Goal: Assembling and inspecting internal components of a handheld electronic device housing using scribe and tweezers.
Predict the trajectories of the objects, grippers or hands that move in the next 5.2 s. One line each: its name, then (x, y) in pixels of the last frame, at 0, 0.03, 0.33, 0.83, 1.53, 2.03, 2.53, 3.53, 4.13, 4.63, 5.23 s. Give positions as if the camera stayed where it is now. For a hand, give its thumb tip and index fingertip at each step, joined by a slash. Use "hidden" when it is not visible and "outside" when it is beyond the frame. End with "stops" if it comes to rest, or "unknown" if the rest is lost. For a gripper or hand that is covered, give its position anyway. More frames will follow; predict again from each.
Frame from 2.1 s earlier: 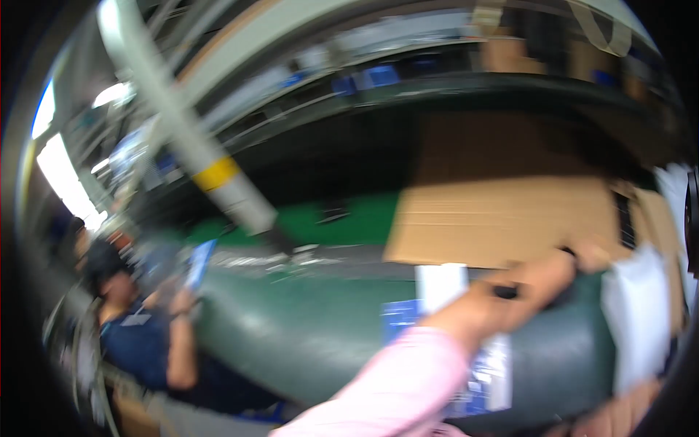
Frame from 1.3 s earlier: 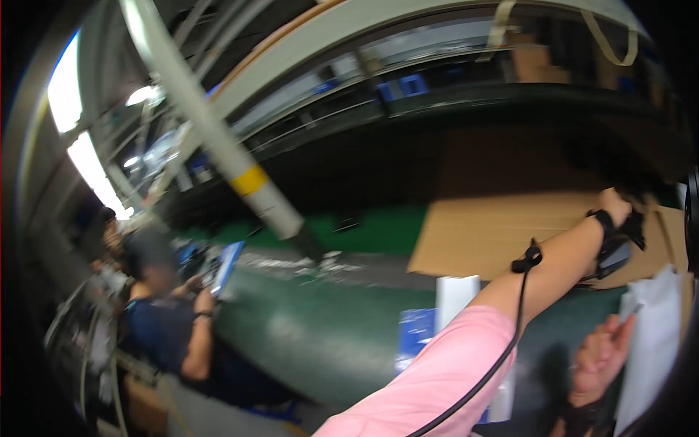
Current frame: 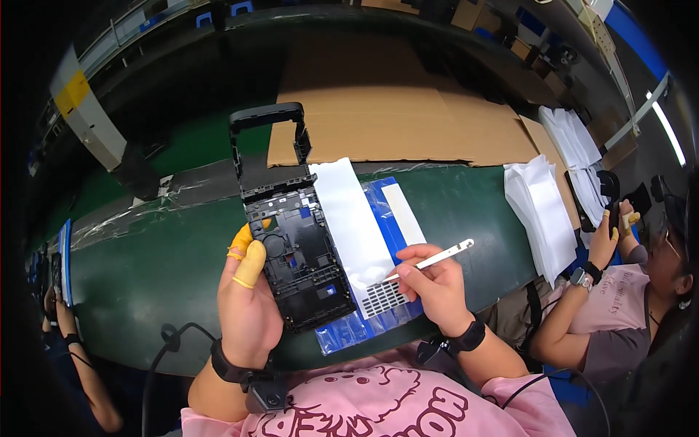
black plastic device housing: (293, 246) (295, 245) (301, 247) (311, 250) (305, 252) (313, 249) (278, 232) (314, 254) (306, 254) (309, 239) (311, 225)
metal tweezers: (428, 261) (427, 261) (426, 260) (421, 265) (381, 262) (385, 260) (423, 265) (386, 254) (376, 252) (376, 252) (476, 244)
right hand: (403, 268)/(400, 254) (403, 269)/(400, 256) (402, 268)/(399, 260) (406, 271)/(399, 257) (355, 274)/(352, 257) (359, 270)/(355, 256) (400, 273)/(397, 266) (362, 267)/(356, 246) (355, 258)/(351, 243) (352, 258)/(350, 243) (471, 241)/(467, 231)

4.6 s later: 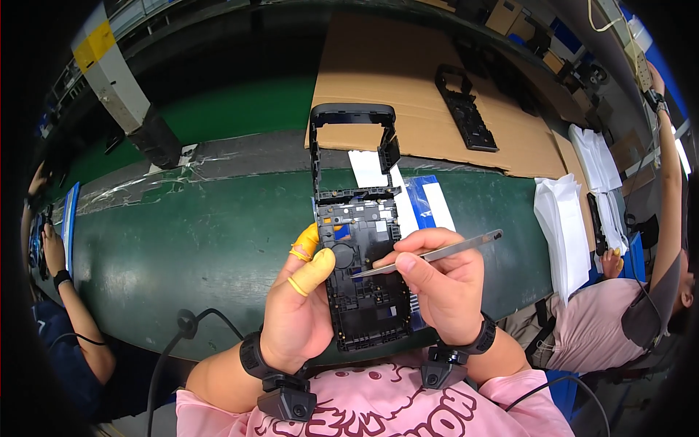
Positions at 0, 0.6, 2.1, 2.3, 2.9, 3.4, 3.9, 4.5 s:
black plastic device housing: (360, 235) (358, 218) hidden (256, 84) (256, 84) (256, 84) (256, 84) hidden
black plastic device housing: (469, 115) (469, 115) (326, 189) (319, 219) (333, 240) (347, 237) (367, 237) hidden
metal tweezers: (429, 256) (515, 256) (487, 237) (456, 235) (463, 266) (465, 265) (437, 258) hidden
right hand: (404, 260)/(402, 243) (511, 252)/(508, 241) (468, 237)/(464, 233) (435, 240)/(433, 234) (444, 269)/(442, 261) (446, 269)/(444, 262) (407, 269)/(401, 254) (387, 283)/(388, 274)

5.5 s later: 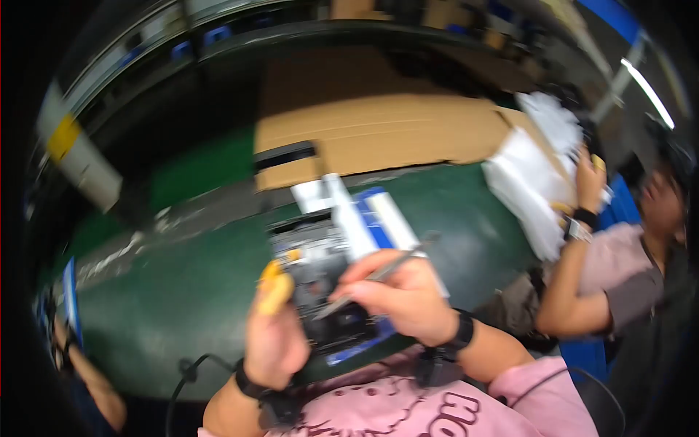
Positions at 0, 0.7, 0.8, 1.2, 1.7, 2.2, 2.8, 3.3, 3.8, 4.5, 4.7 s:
black plastic device housing: (317, 271) (309, 276) (309, 276) (309, 277) (311, 273) (268, 256) (280, 270) (295, 268) (315, 280) stops
metal tweezers: (377, 275) (371, 279) (370, 279) (370, 281) (375, 273) (422, 265) (423, 265) (422, 261) (370, 262) stops
left hand: (284, 278)/(295, 255) (283, 280)/(291, 257) (282, 280)/(289, 256) (282, 279)/(290, 257) (320, 316)/(292, 255) (257, 275)/(244, 244) (236, 267)/(263, 248) (254, 268)/(275, 247) (281, 275)/(294, 257) unknown
right hand: (353, 287)/(345, 278) (352, 287)/(348, 279) (351, 288)/(347, 280) (352, 293)/(346, 282) (353, 288)/(346, 279) (402, 276)/(398, 266) (405, 274)/(400, 267) (408, 268)/(403, 261) (347, 271)/(343, 260) stops

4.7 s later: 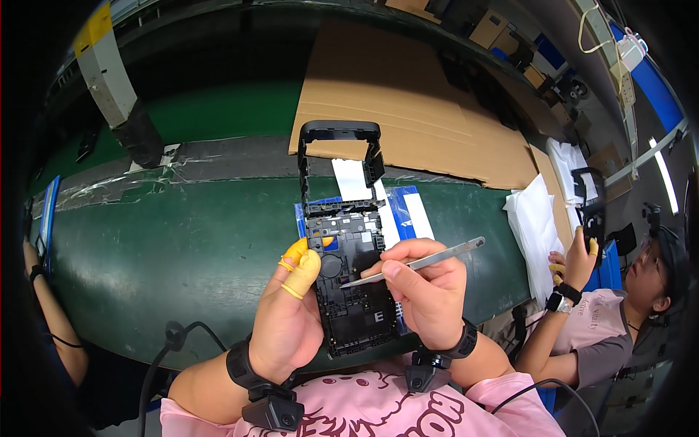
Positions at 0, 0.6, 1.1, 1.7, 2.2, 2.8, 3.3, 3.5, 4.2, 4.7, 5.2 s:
black plastic device housing: (351, 264) (352, 266) (353, 264) (350, 262) (351, 261) (350, 263) (338, 259) (309, 217) hidden hidden hidden
black plastic device housing: (592, 216) (592, 216) (592, 216) (592, 216) (592, 216) (592, 216) (592, 216) (592, 216) (592, 216) (590, 207) (557, 177)
metal tweezers: (414, 263) (443, 260) (426, 285) (420, 285) (419, 272) (416, 271) (447, 260) (483, 269) (494, 282) (513, 287) (516, 291)
left hand: (309, 250)/(333, 233) (314, 251)/(333, 235) (316, 257)/(332, 231) (312, 255)/(331, 230) (313, 256)/(329, 232) (315, 258)/(329, 234) (328, 285)/(318, 227) (298, 233)/(307, 194) (418, 110)/(423, 100) (471, 122)/(470, 123) (451, 120)/(446, 111)
right hand: (391, 267)/(388, 252) (430, 257)/(425, 249) (395, 286)/(390, 279) (394, 288)/(390, 277) (398, 277)/(393, 257) (391, 275)/(387, 258) (439, 258)/(430, 241) (477, 267)/(473, 253) (483, 276)/(478, 273) (495, 285)/(492, 285) (495, 283)/(491, 284)

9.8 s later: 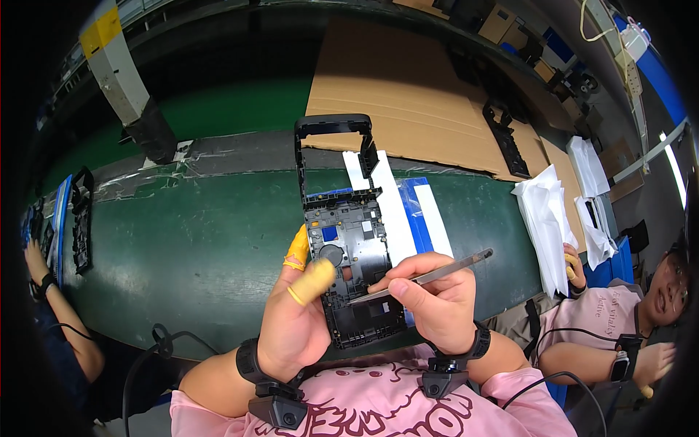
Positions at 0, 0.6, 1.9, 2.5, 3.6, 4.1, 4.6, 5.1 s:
black plastic device housing: (353, 257) (312, 225) (313, 235) (318, 240) hidden (399, 261) (377, 247) (376, 250)
metal tweezers: (422, 277) (455, 274) (456, 269) (447, 262) hidden (490, 290) (454, 258) (445, 258)
left hand: (328, 254)/(325, 216) (314, 271)/(277, 198) (262, 227)/(288, 202) (263, 227)/(289, 203) (342, 247)/(347, 190) (377, 250)/(381, 214) (344, 242)/(355, 208) (344, 244)/(355, 210)
right hand: (395, 287)/(390, 273) (431, 279)/(428, 269) (435, 272)/(430, 265) (419, 270)/(415, 260) unknown

